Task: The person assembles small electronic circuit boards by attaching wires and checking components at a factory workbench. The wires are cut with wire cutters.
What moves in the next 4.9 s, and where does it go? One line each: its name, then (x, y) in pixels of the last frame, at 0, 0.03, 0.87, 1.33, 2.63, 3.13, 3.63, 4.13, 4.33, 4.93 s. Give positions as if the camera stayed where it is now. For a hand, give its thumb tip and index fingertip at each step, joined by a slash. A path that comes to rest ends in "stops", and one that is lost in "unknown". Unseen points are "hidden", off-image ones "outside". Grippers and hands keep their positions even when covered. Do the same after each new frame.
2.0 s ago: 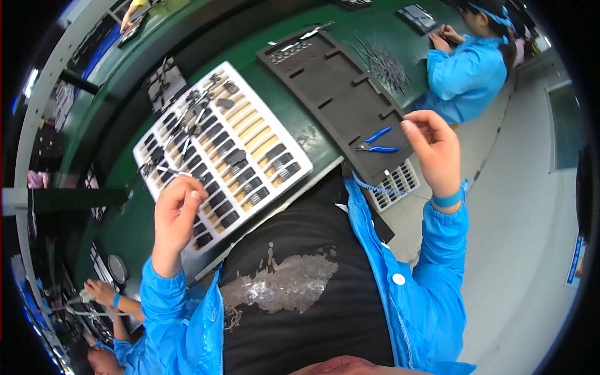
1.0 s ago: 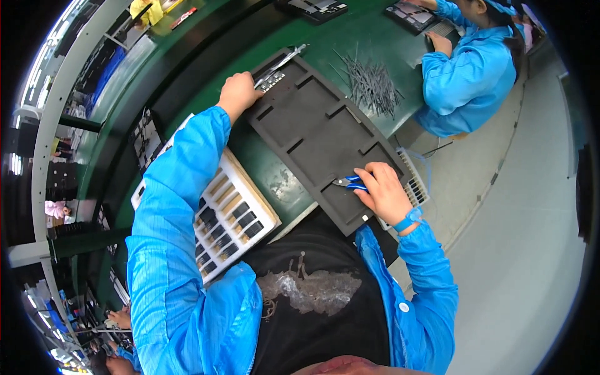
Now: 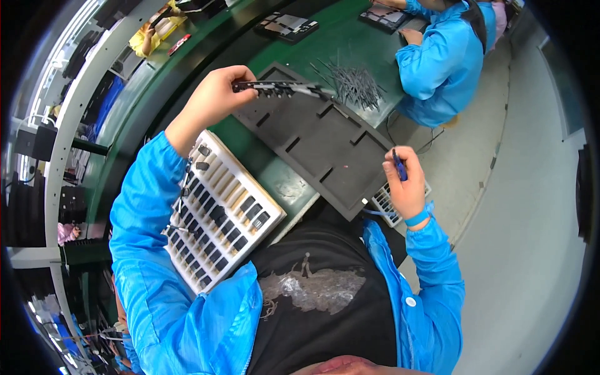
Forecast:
blue-handled wire cutters: (399, 166) (401, 164) (363, 155) (358, 166) (349, 189) (350, 191) (360, 184) (356, 192) (354, 190) (351, 185)
bunch of circuit boards with wires and ribbon cables: (277, 90) (278, 93) (333, 143) (329, 152) (331, 146) (334, 146) (347, 138) (342, 141) (337, 144) (337, 144)
left hand: (251, 93)/(248, 88) (254, 97)/(252, 91) (315, 155)/(324, 151) (324, 139)/(326, 144) (323, 140)/(316, 134) (323, 136)/(319, 132) (318, 164)/(339, 169) (323, 147)/(329, 147) (322, 141)/(326, 149) (323, 127)/(320, 137)
right hand: (385, 164)/(392, 157) (385, 161)/(392, 153) (338, 163)/(350, 151) (338, 171)/(347, 161) (348, 197)/(355, 176) (348, 196)/(352, 182) (357, 189)/(361, 175) (351, 196)/(355, 182) (351, 195)/(358, 179) (351, 193)/(357, 173)

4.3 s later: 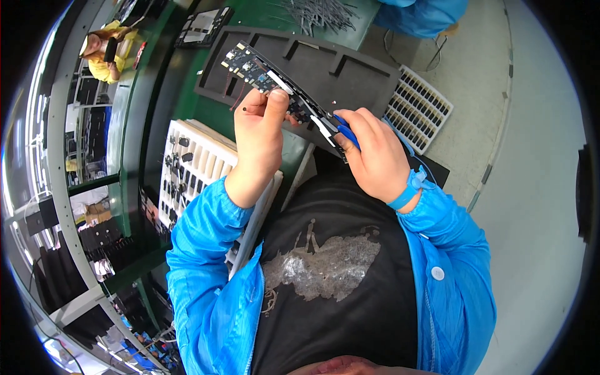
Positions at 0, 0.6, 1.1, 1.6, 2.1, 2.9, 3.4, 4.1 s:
blue-handled wire cutters: (345, 130) (339, 125) (336, 123) (335, 124) (336, 123) (327, 135) (334, 123) (328, 124)
bunch of circuit boards with wires and ribbon cables: (275, 87) (268, 88) (279, 91) (278, 93) (282, 91) (293, 94) (289, 89) (284, 85)
left hand: (275, 88)/(288, 95) (265, 73)/(274, 84) (271, 76)/(278, 89) (271, 74)/(277, 89) (260, 72)/(284, 87) (265, 59)/(293, 97) (265, 64)/(289, 96) (266, 70)/(287, 91)
right hand: (342, 138)/(343, 116) (339, 135)/(339, 109) (341, 135)/(342, 105) (340, 135)/(341, 104) (338, 135)/(341, 112) (321, 146)/(311, 150) (329, 134)/(329, 112) (324, 134)/(327, 116)

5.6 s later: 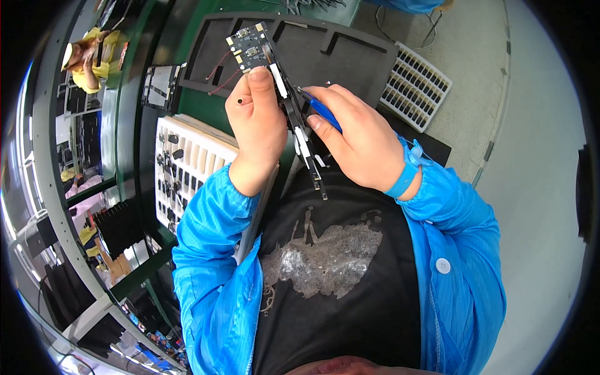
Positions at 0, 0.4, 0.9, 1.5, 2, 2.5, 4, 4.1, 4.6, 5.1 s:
blue-handled wire cutters: (320, 108) (318, 111) (310, 118) (357, 98) (357, 104) (347, 107) (324, 106) (319, 106) (362, 74) outside
bunch of circuit boards with wires and ribbon cables: (276, 82) (278, 84) (284, 94) (261, 81) (293, 71) (303, 61) (299, 81) (299, 81) (286, 74) (287, 76)
left hand: (253, 66)/(280, 85) (254, 65)/(287, 88) (261, 62)/(297, 97) (243, 35)/(260, 70) (301, 38)/(289, 48) (259, 26)/(285, 35) (284, 58)/(297, 73) (282, 58)/(297, 75) (284, 48)/(280, 61) (259, 73)/(248, 65)
right hand: (316, 120)/(313, 95) (311, 125)/(311, 114) (311, 121)/(305, 140) (352, 99)/(338, 103) (352, 111)/(343, 113) (342, 118)/(345, 108) (319, 114)/(309, 120) (318, 111)/(301, 119) (362, 76)/(345, 84) outside

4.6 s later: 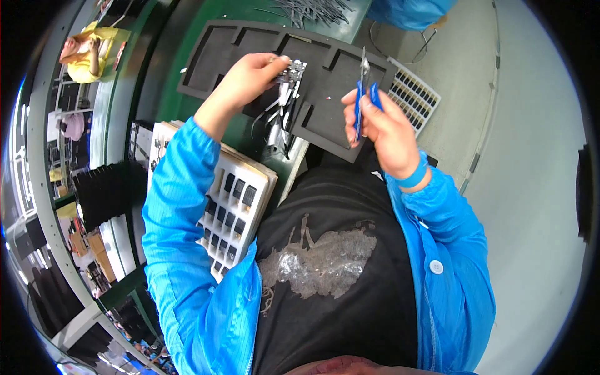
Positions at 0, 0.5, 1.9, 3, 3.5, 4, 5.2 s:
blue-handled wire cutters: (366, 92) outside (370, 83) hidden (342, 99) (337, 114) (337, 111)
bunch of circuit boards with wires and ribbon cables: (289, 86) (289, 88) (289, 88) (289, 88) (289, 88) (289, 88) (301, 90)
single small circuit board with ribbon cable: (157, 144) hidden (162, 138) (99, 176) hidden hidden hidden
left hand: (289, 60)/(284, 73) (264, 83)/(253, 75) (162, 138)/(161, 128) (92, 184)/(94, 177) (133, 185)/(141, 184) (150, 161)/(148, 152) (300, 103)/(289, 106)
right hand: (366, 94)/(349, 100) outside (368, 83)/(364, 68) unknown

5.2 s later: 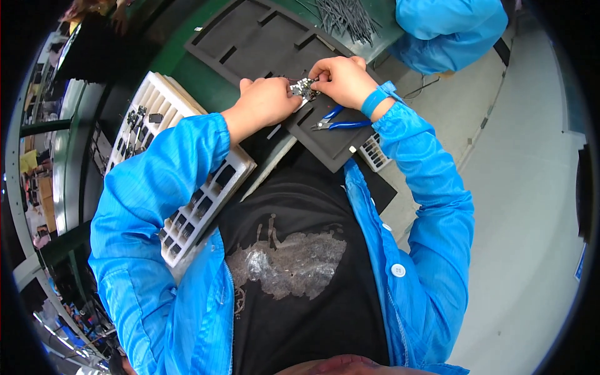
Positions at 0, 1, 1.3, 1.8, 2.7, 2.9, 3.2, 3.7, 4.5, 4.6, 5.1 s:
right hand: (318, 89)/(316, 79) (325, 88)/(322, 79) (329, 89)/(324, 78) (327, 91)/(326, 82) (334, 101)/(332, 93) (326, 106)/(325, 98) (318, 86)/(315, 76) (317, 88)/(304, 73) (320, 95)/(312, 79) (318, 93)/(311, 78) (318, 97)/(313, 86)

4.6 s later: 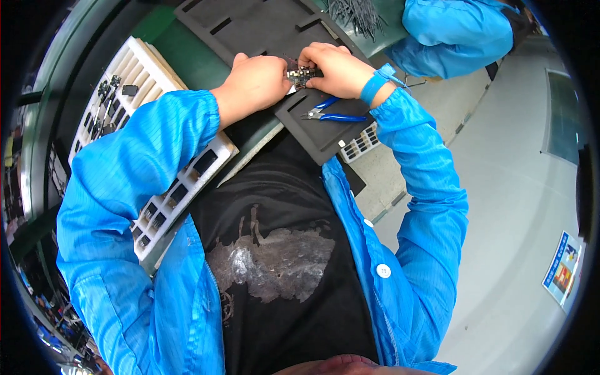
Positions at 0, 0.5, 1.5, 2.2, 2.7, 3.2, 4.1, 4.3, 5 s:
bunch of circuit boards with wires and ribbon cables: (301, 75) (297, 79) (301, 79) (298, 73) (292, 66) (293, 67) (297, 73) (304, 73) (261, 89)
left hand: (287, 82)/(276, 83) (285, 80)/(273, 80) (289, 79)/(282, 65) (287, 68)/(288, 53) (290, 58)/(286, 47) (287, 53)/(282, 48) (292, 63)/(285, 66) (303, 95)/(296, 97) (282, 123)/(303, 134)
right hand: (310, 79)/(306, 62) (310, 83)/(306, 71) (311, 79)/(308, 70) (307, 77)/(303, 64) (303, 76)/(295, 55) (304, 74)/(295, 62) (304, 83)/(302, 73) (313, 82)/(314, 68) (297, 112)/(252, 82)

